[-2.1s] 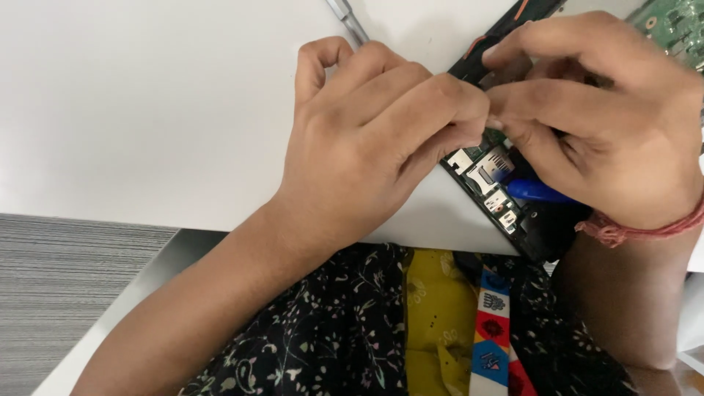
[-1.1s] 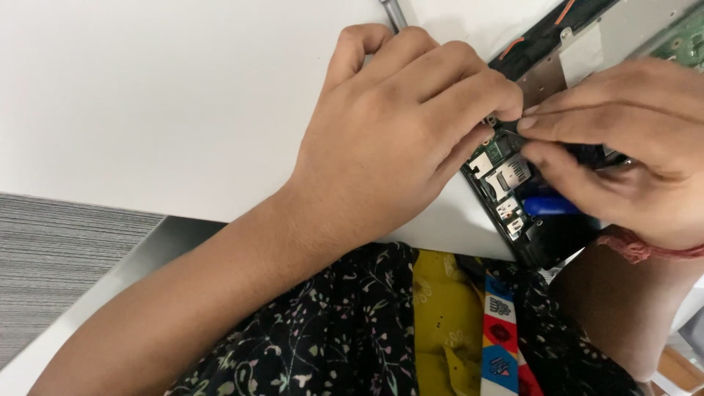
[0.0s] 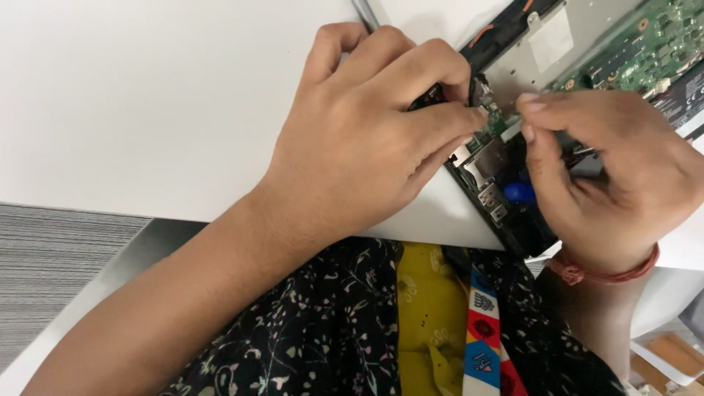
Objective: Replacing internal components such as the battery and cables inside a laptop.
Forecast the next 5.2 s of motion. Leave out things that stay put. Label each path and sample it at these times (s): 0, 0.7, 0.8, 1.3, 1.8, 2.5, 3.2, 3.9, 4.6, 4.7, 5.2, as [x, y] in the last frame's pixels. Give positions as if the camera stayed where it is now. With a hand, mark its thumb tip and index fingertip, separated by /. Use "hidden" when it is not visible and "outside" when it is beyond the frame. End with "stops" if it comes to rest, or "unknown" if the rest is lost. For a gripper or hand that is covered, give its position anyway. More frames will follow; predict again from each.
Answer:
small black cable with white tag and connector: [482, 114] [492, 110] [497, 108] [484, 115] [472, 119] [467, 124] [467, 106] [481, 113] [472, 113] stops
left hand: [465, 133]/[461, 127] [469, 129]/[474, 119] [468, 130]/[478, 119] [469, 137]/[480, 99] [459, 123]/[471, 92] [454, 131]/[460, 107] [461, 128]/[467, 97] [451, 121]/[464, 101] [453, 118]/[462, 102] [450, 118]/[459, 104] [450, 120]/[454, 104]
right hand: [517, 127]/[524, 115] [507, 132]/[502, 117] [503, 133]/[500, 118] [496, 142]/[486, 127] [490, 176]/[472, 134] [486, 126]/[490, 110] [481, 100]/[511, 93] [486, 139]/[497, 100] [501, 106]/[500, 105] [507, 105]/[507, 105] [498, 107]/[497, 98]

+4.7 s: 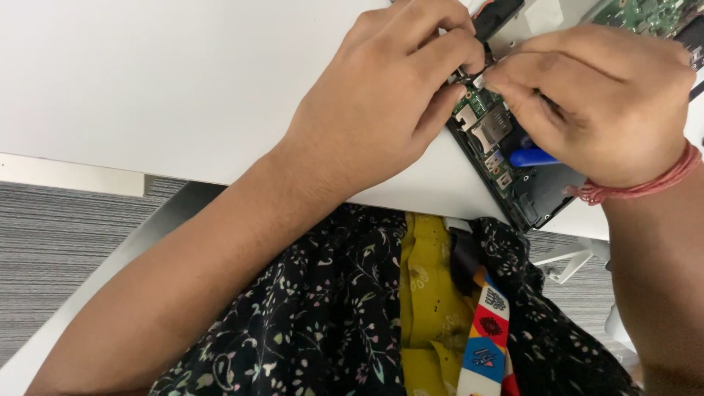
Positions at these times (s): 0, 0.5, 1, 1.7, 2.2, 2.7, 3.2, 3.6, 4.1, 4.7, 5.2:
small black cable with white tag and connector: [480, 80] [478, 78] [478, 82] [489, 76] [484, 79] [484, 82] [482, 76] [484, 81] [488, 76] [495, 77] [497, 82]
left hand: [455, 87]/[464, 71] [455, 89]/[459, 70] [455, 83]/[458, 71] [457, 102]/[460, 67] [456, 102]/[460, 65] [450, 98]/[454, 66] [455, 95]/[457, 66] [450, 97]/[458, 61] [441, 98]/[458, 86] [468, 143]/[469, 94] [485, 142]/[488, 85]
right hand: [510, 78]/[510, 77] [501, 79]/[501, 69] [502, 73]/[496, 71] [509, 67]/[503, 68] [508, 79]/[505, 77] [515, 74]/[500, 78] [513, 72]/[498, 72] [505, 77]/[496, 80] [493, 81]/[499, 76] [517, 71]/[524, 63] [536, 50]/[538, 40]

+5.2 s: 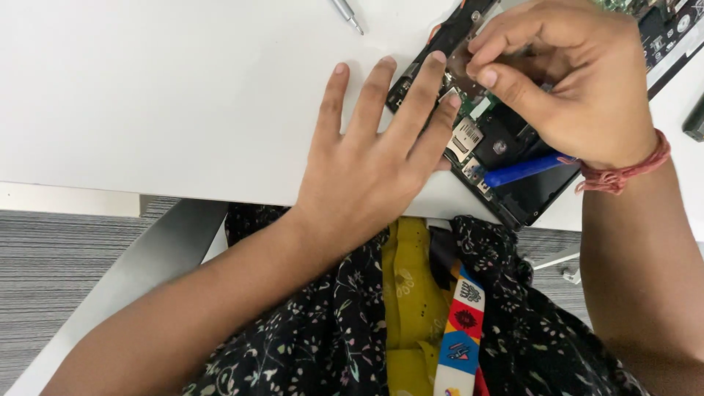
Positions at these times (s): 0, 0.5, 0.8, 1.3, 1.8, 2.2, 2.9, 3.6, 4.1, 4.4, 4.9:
small black cable with white tag and connector: [451, 96] [445, 96] [442, 93] [453, 89] [456, 93] [452, 75] [451, 85] [439, 80] [451, 68] [445, 57] [450, 58]
left hand: [447, 151]/[442, 99] [448, 164]/[433, 84] [447, 160]/[431, 63] [444, 110]/[435, 74] [444, 97]/[438, 85] [432, 79]/[439, 69] [433, 98]/[439, 85] [422, 82]/[430, 67] [427, 67]/[423, 63] [426, 48]/[424, 49] [429, 50]/[423, 51]
right hand: [483, 65]/[484, 57] [460, 110]/[455, 73] [452, 107]/[455, 73] [479, 78]/[475, 73] [483, 82]/[483, 82] [476, 63]/[469, 52] [476, 86]/[478, 65] [465, 83]/[471, 72] [455, 105]/[471, 65] [435, 118]/[446, 88] [437, 105]/[449, 86]

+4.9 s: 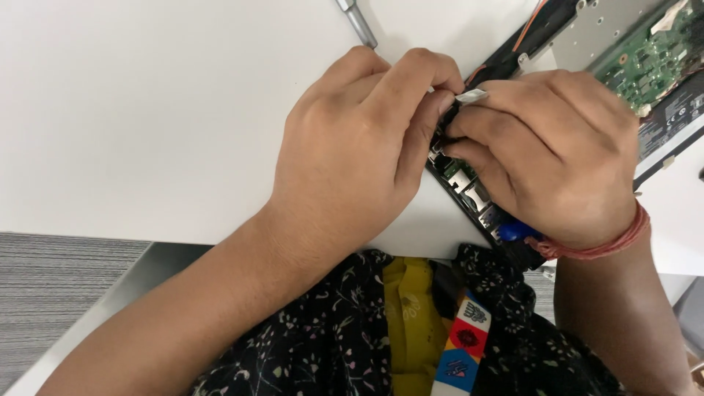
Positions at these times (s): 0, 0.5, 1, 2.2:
small black cable with white tag and connector: [471, 97] [467, 99] [466, 100] [467, 126]
left hand: [452, 91]/[446, 91] [446, 92]/[443, 89] [442, 96]/[436, 98] [444, 146]/[448, 77]
right hand: [451, 139]/[466, 124] [471, 141]/[468, 112] [472, 146]/[479, 100] [486, 126]/[497, 104]

